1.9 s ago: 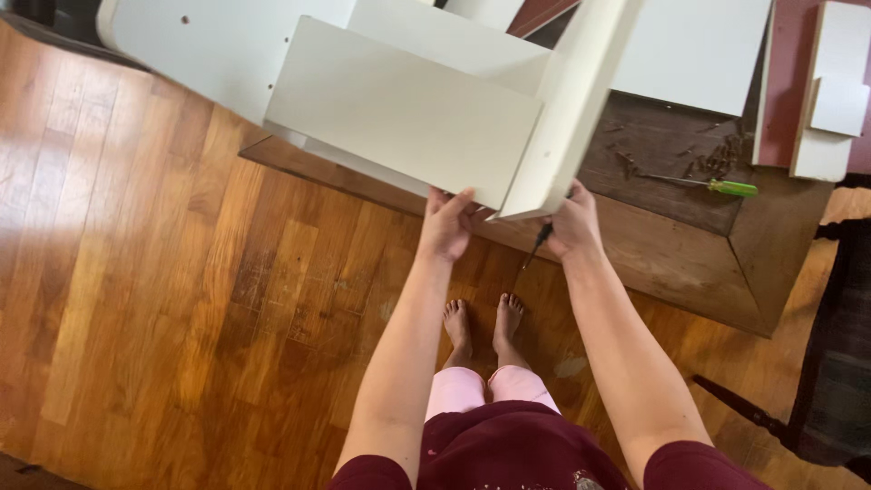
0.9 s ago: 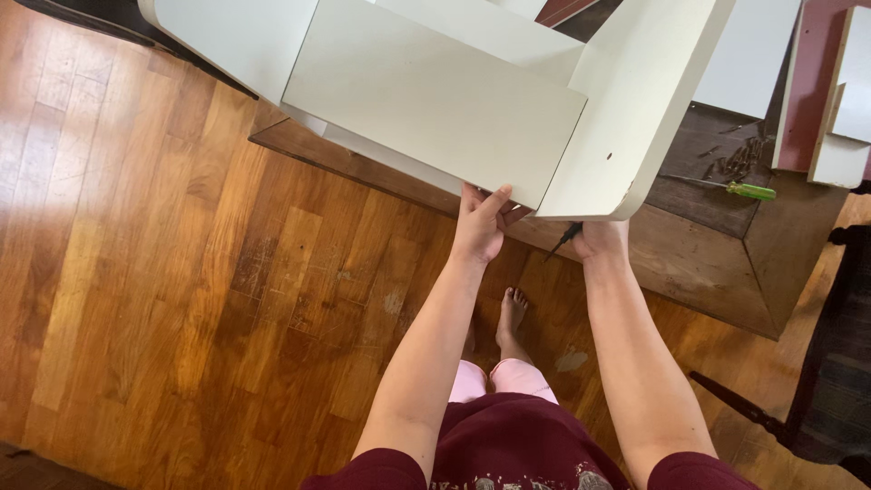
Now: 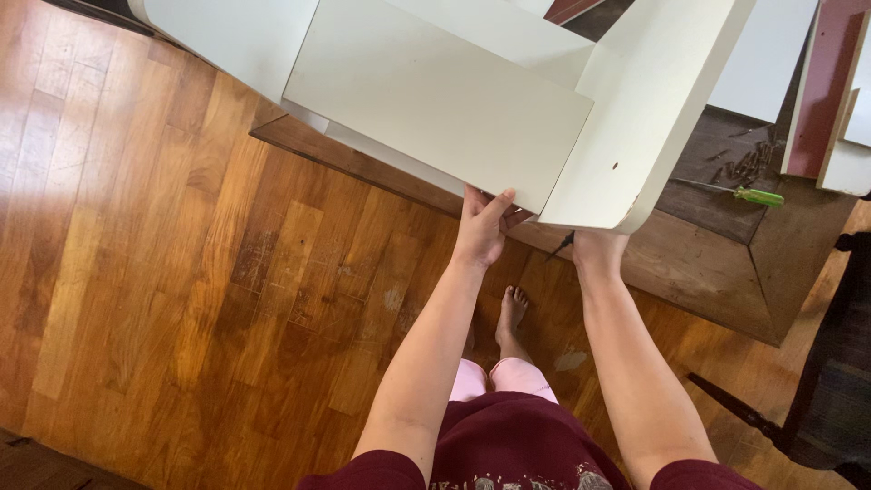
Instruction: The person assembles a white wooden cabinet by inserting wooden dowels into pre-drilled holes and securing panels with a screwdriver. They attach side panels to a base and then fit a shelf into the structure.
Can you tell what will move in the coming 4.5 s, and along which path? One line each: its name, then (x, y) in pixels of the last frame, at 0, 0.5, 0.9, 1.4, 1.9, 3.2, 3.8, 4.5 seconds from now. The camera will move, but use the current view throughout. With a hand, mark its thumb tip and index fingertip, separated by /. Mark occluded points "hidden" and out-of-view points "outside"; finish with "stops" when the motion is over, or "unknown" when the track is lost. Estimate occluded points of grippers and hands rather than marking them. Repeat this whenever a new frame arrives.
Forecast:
white rectangular shelf board: (438, 101) (441, 102) (436, 99) (427, 92) (430, 92) (446, 96) (439, 92) (427, 87)
white cabinet side panel with rounded corner: (642, 109) (635, 109) (620, 110) (619, 106) (624, 105) (632, 104) (630, 106) (623, 105)
left hand: (511, 189)/(490, 161) (509, 189)/(489, 162) (504, 188)/(486, 162) (496, 182)/(482, 160) (497, 181)/(480, 155) (501, 177)/(487, 154) (500, 179)/(482, 151) (499, 178)/(476, 147)
right hand: (582, 191)/(582, 180) (578, 190)/(577, 193) (572, 193)/(566, 193) (565, 191)/(559, 190) (567, 189)/(560, 186) (565, 185)/(563, 181) (564, 185)/(565, 185) (557, 191)/(555, 187)

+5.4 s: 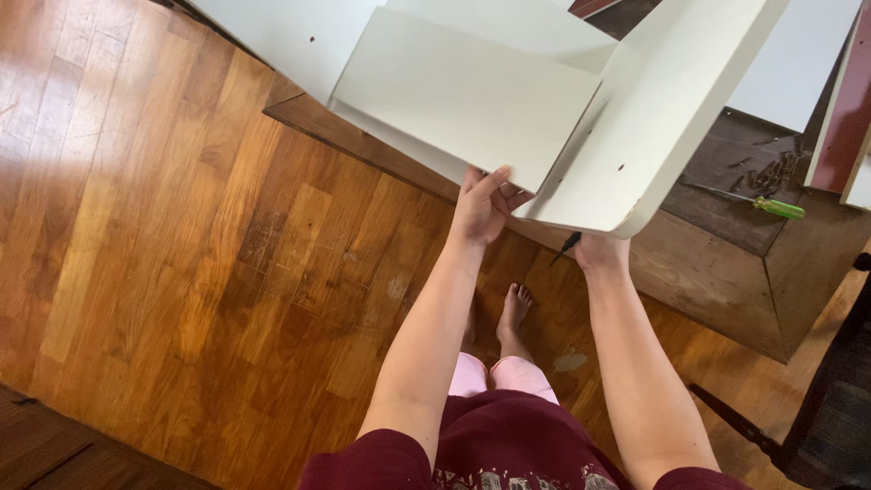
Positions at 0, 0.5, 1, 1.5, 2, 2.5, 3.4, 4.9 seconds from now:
white rectangular shelf board: (467, 93) (464, 90) (463, 84) (459, 83) (456, 82) (451, 73) (454, 86) (456, 88)
white cabinet side panel with rounded corner: (659, 109) (644, 105) (659, 108) (651, 109) (649, 107) (651, 105) (627, 112) (613, 115)
black-handled screwdriver: (569, 244) (566, 241) (568, 242) (566, 241) (565, 244) (571, 245) (572, 251) (606, 215)
right hand: (583, 183)/(580, 181) (581, 182)/(582, 167) (574, 181)/(580, 173) (576, 182)/(579, 175) (570, 185)/(572, 181) (580, 188)/(582, 180) (576, 195)/(563, 195) (639, 214)/(636, 215)

